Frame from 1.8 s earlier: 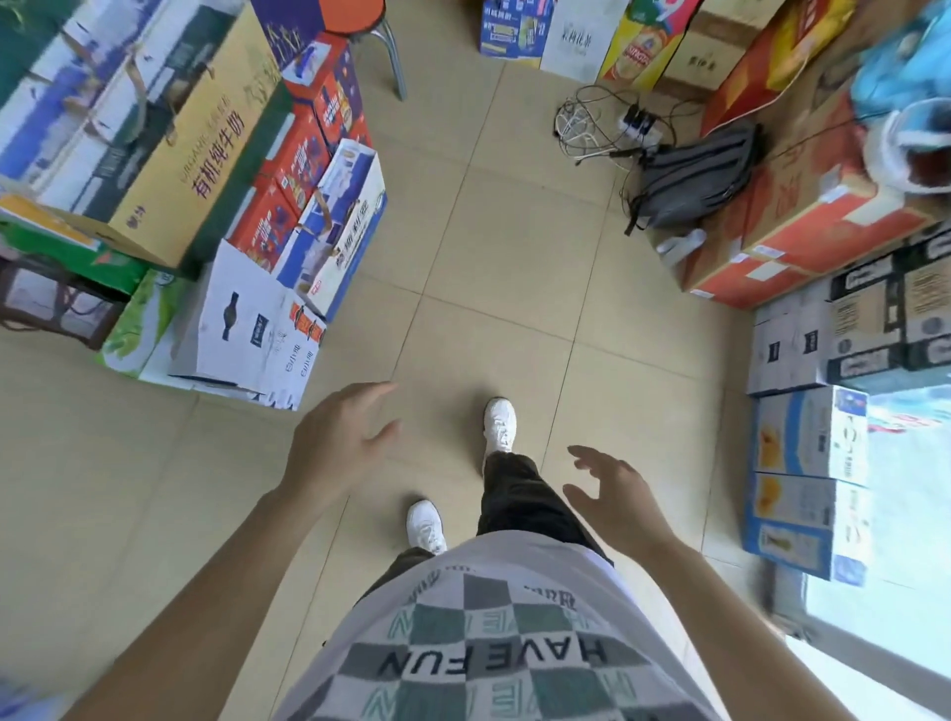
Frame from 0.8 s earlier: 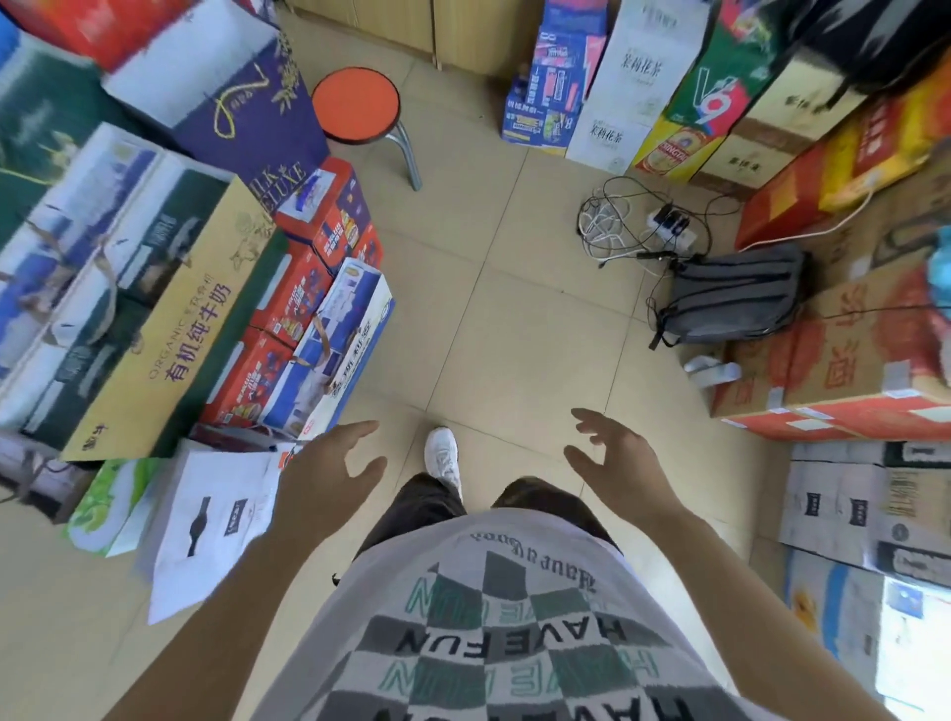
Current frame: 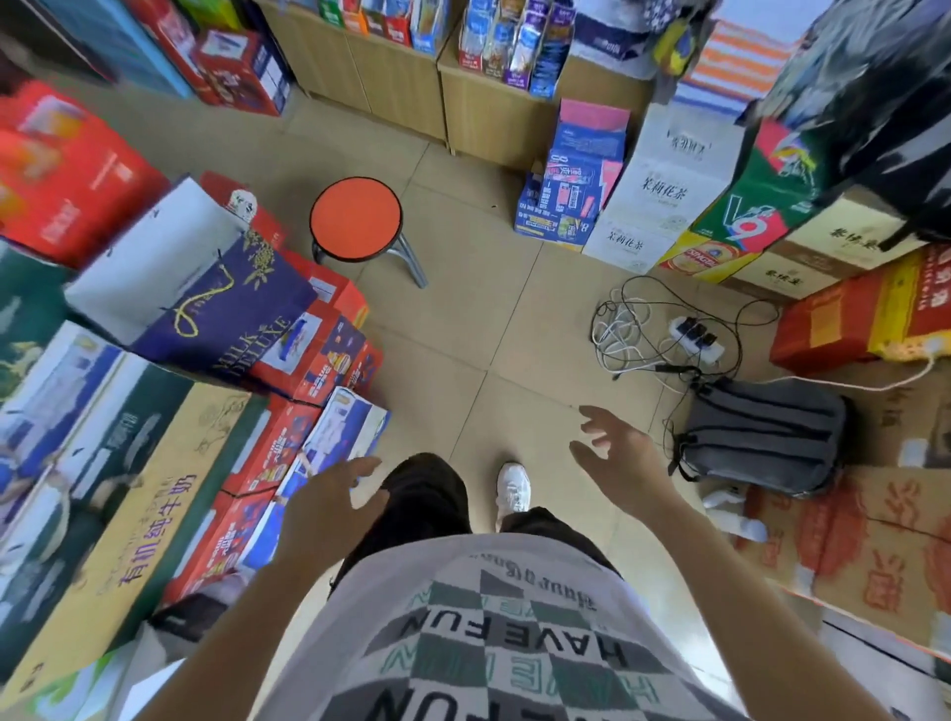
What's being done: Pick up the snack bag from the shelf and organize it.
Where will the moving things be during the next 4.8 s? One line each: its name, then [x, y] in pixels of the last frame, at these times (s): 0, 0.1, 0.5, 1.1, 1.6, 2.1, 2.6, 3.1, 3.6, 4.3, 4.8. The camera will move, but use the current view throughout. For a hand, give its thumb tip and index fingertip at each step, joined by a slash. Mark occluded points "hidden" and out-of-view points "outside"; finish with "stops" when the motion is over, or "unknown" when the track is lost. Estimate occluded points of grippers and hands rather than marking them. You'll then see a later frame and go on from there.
left hand: [382, 492]/[380, 460] [378, 463]/[376, 434] [366, 288]/[366, 267] [396, 99]/[393, 89] [373, 10]/[371, 6] outside outside outside [381, 2]/outside outside outside
right hand: [574, 446]/[580, 412] [566, 389]/[572, 356] [529, 268]/[537, 247] [541, 112]/[541, 104] outside outside outside outside [402, 3]/outside stops

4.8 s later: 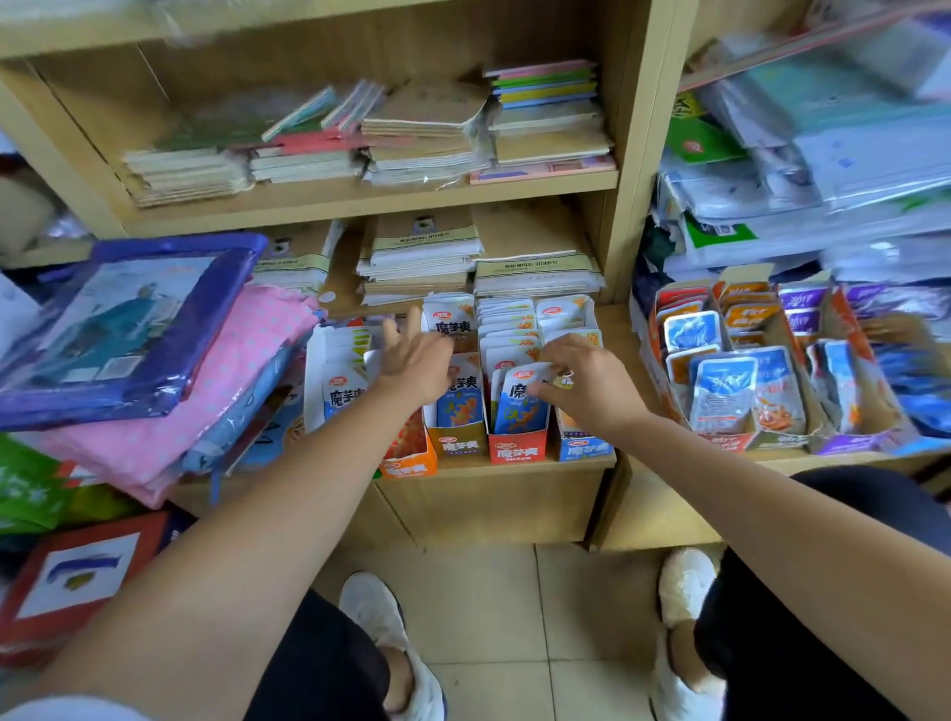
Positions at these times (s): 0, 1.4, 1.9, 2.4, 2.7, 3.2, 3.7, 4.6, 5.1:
blue konjac snack packet: [459, 391] [442, 296] [615, 411] [683, 401] [673, 399] [674, 387] [676, 388] [676, 355] [681, 346]
blue konjac snack packet: [520, 398] [621, 402] [645, 382] [712, 331] [707, 352] [712, 334] [712, 331] [713, 319] [732, 314]
olive-green konjac snack packet: hidden [582, 389] [582, 389] [582, 389] [582, 389] [600, 442] [594, 403] [587, 438] [589, 366]
left hand: [445, 375]/[439, 366] [405, 267]/[402, 273] [580, 347]/[585, 346] [582, 374]/[577, 332] [578, 363]/[579, 351] [608, 461]/[608, 440] [614, 382]/[580, 332] [574, 411]/[578, 420] [561, 338]/[556, 340]
right hand: [528, 385]/[539, 362] [630, 365]/[620, 366] [615, 396]/[610, 378] [686, 379]/[688, 362] [681, 377]/[685, 363] [680, 367]/[687, 363] [681, 368]/[685, 359] [682, 345]/[690, 344] [693, 333]/[699, 327]

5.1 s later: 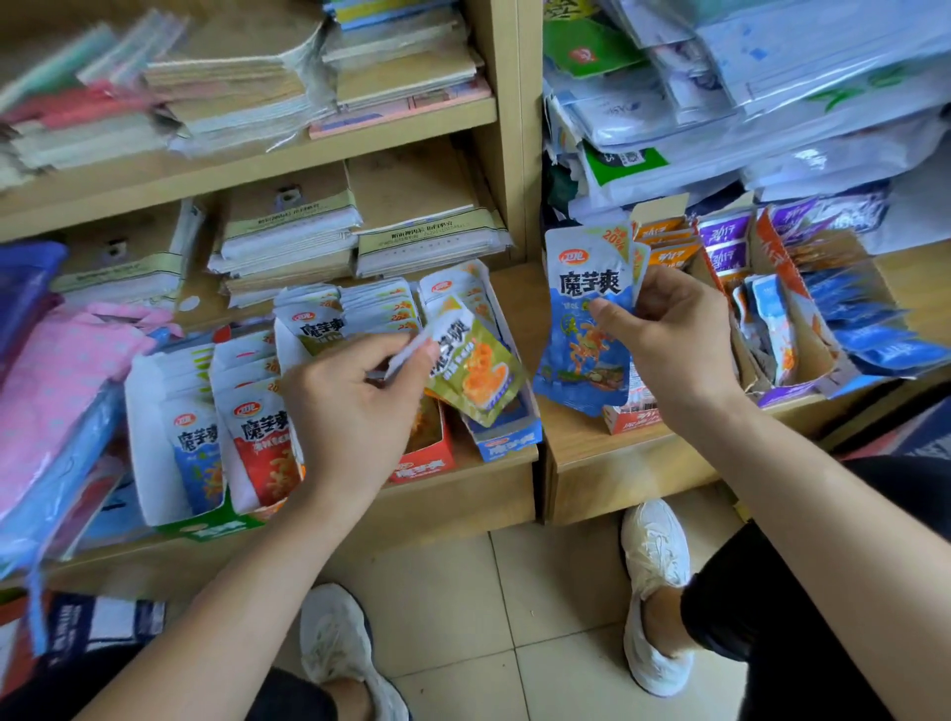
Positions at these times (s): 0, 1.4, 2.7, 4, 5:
blue konjac snack packet: [584, 317] [454, 407] hidden [447, 430] [447, 430]
olive-green konjac snack packet: [471, 364] [267, 330] [392, 384] [347, 279] [397, 309]
orange konjac snack packet: hidden [278, 376] [366, 438] [403, 256] [445, 281]
left hand: [424, 338]/[420, 340] [203, 321]/[189, 329] [335, 328]/[314, 339] [241, 352]/[240, 328] [338, 428]/[315, 377]
right hand: [593, 300]/[599, 292] [472, 455]/[463, 375] [393, 423]/[383, 377] [400, 302]/[406, 281] [446, 315]/[455, 291]

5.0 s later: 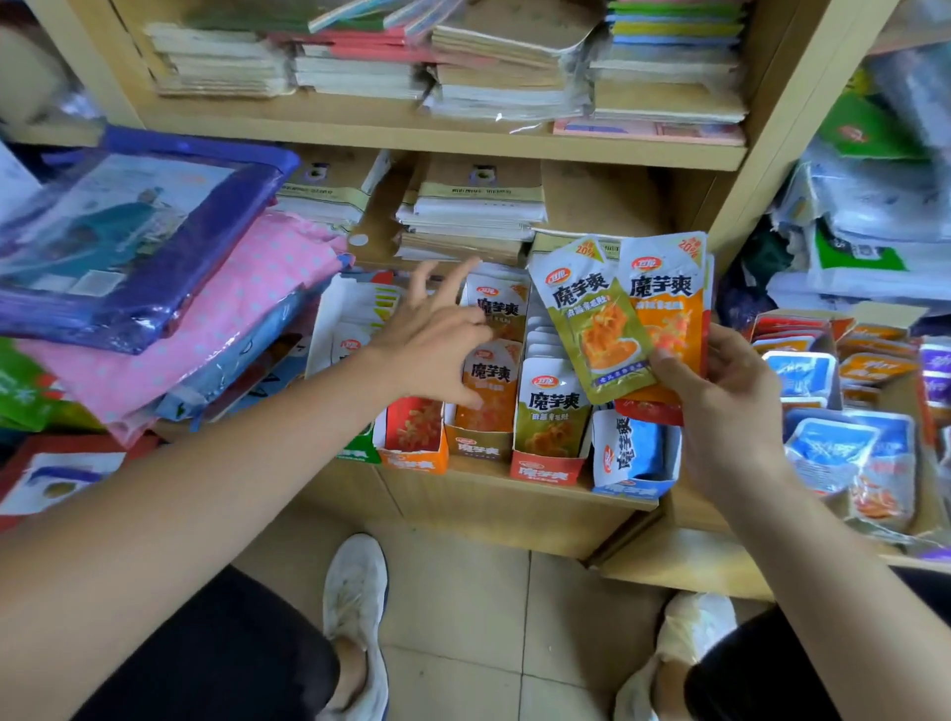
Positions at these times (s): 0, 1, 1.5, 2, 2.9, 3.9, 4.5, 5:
olive-green konjac snack packet: [594, 320] [585, 317] [594, 345] [604, 377] [591, 375] [619, 299] [527, 318] [453, 347]
orange konjac snack packet: [664, 312] [655, 309] [672, 341] [693, 380] [673, 379] [713, 339] [647, 367] [527, 385]
orange konjac snack packet: [489, 387] [492, 388] [492, 375] [491, 362] [501, 351] [639, 411] [566, 432] [439, 436]
left hand: [484, 405]/[472, 350] [465, 397]/[454, 370] unknown

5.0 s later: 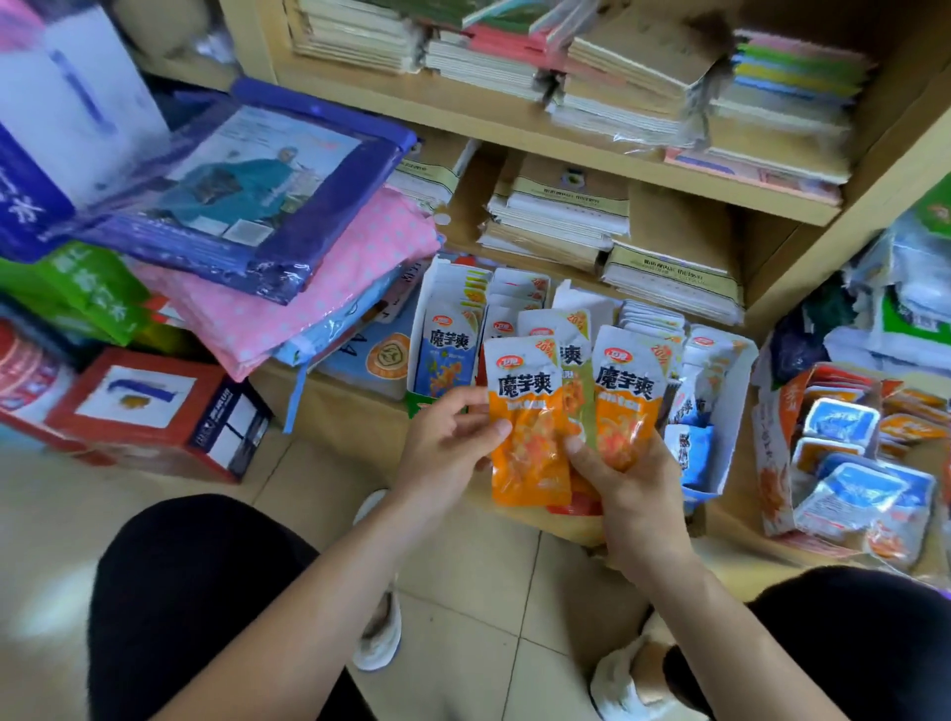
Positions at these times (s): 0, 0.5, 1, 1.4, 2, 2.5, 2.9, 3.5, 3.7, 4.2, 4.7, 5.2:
olive-green konjac snack packet: [565, 349] [642, 311] [627, 336] [621, 334] [620, 334] [633, 329] [643, 332] [637, 336] [634, 337] [643, 339] [653, 335] [684, 382]
orange konjac snack packet: [627, 394] [717, 327] [699, 347] [692, 342] [687, 346] [700, 345] [711, 350] [705, 352] [702, 352] [707, 354] [728, 343] [711, 361]
orange konjac snack packet: [528, 421] [446, 289] [500, 362] [507, 377] [502, 376] stops
bunch of red and green snack packets: [515, 375] [515, 375] [515, 375] [515, 375] [515, 375] [524, 284] [538, 296] [534, 302] [531, 300] [540, 269] [588, 350] [640, 406]
left hand: [507, 422]/[498, 402] [436, 308]/[422, 296] [496, 362]/[461, 314] [521, 328]/[517, 288] [508, 333]/[511, 337] [517, 267]/[515, 264] [530, 309]/[540, 285] [521, 321]/[519, 317] [518, 322]/[518, 313] [507, 208]/[503, 211] [534, 268]/[553, 255] [614, 336]/[607, 323]
right hand: [573, 438]/[588, 408] [638, 355]/[666, 342] [634, 378]/[656, 364] [626, 375]/[652, 359] [627, 373]/[651, 359] [642, 368]/[660, 355] [653, 371]/[670, 357] [647, 375]/[662, 360] [645, 376]/[661, 361] [649, 373]/[666, 360] [682, 367]/[678, 348] [658, 402]/[646, 371]

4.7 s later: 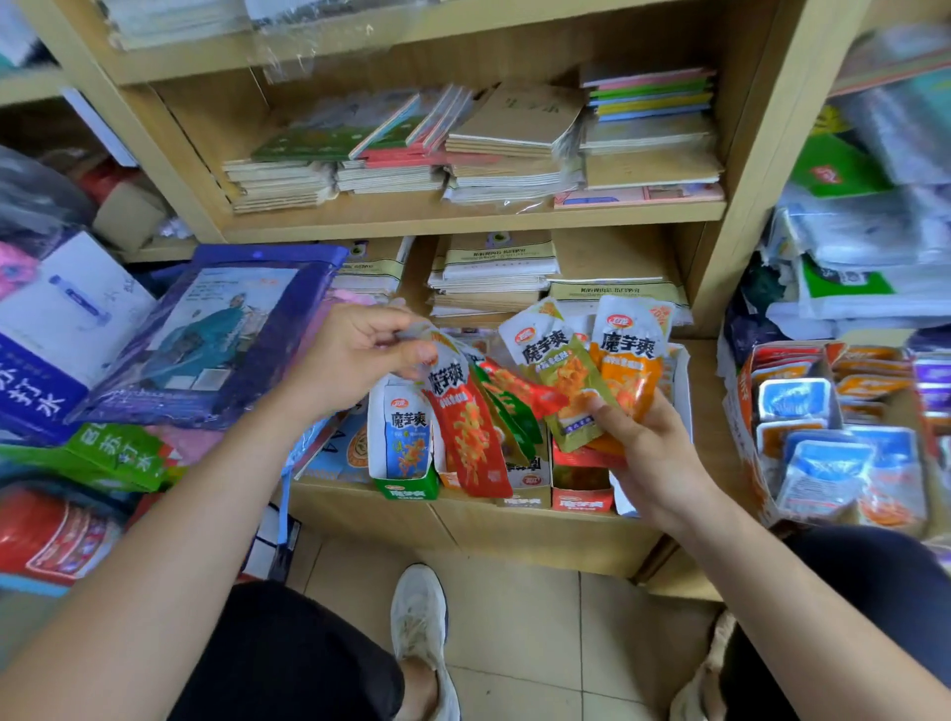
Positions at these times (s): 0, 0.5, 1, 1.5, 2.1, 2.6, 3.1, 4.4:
olive-green konjac snack packet: [562, 375] [592, 414] hidden hidden hidden hidden hidden [692, 526]
orange konjac snack packet: [629, 364] [610, 388] [637, 402] [601, 387] [598, 376] [600, 381] [594, 447] [784, 500]
bunch of red and green snack packets: [475, 416] [546, 448] [593, 444] [570, 441] [570, 427] [567, 428] [551, 495] [569, 447]
left hand: [428, 351]/[438, 338] [532, 383]/[524, 372] [456, 374]/[457, 348] [461, 398]/[458, 359] [460, 417]/[442, 418] [448, 371]/[412, 335] [557, 504]/[517, 482] [572, 460]/[552, 450]
right hand: [593, 397]/[589, 379] [565, 441]/[564, 409] [575, 464]/[579, 420] [541, 453]/[552, 413] [535, 438]/[551, 401] [530, 439]/[550, 405] [529, 537]/[537, 475] [690, 530]/[698, 495]

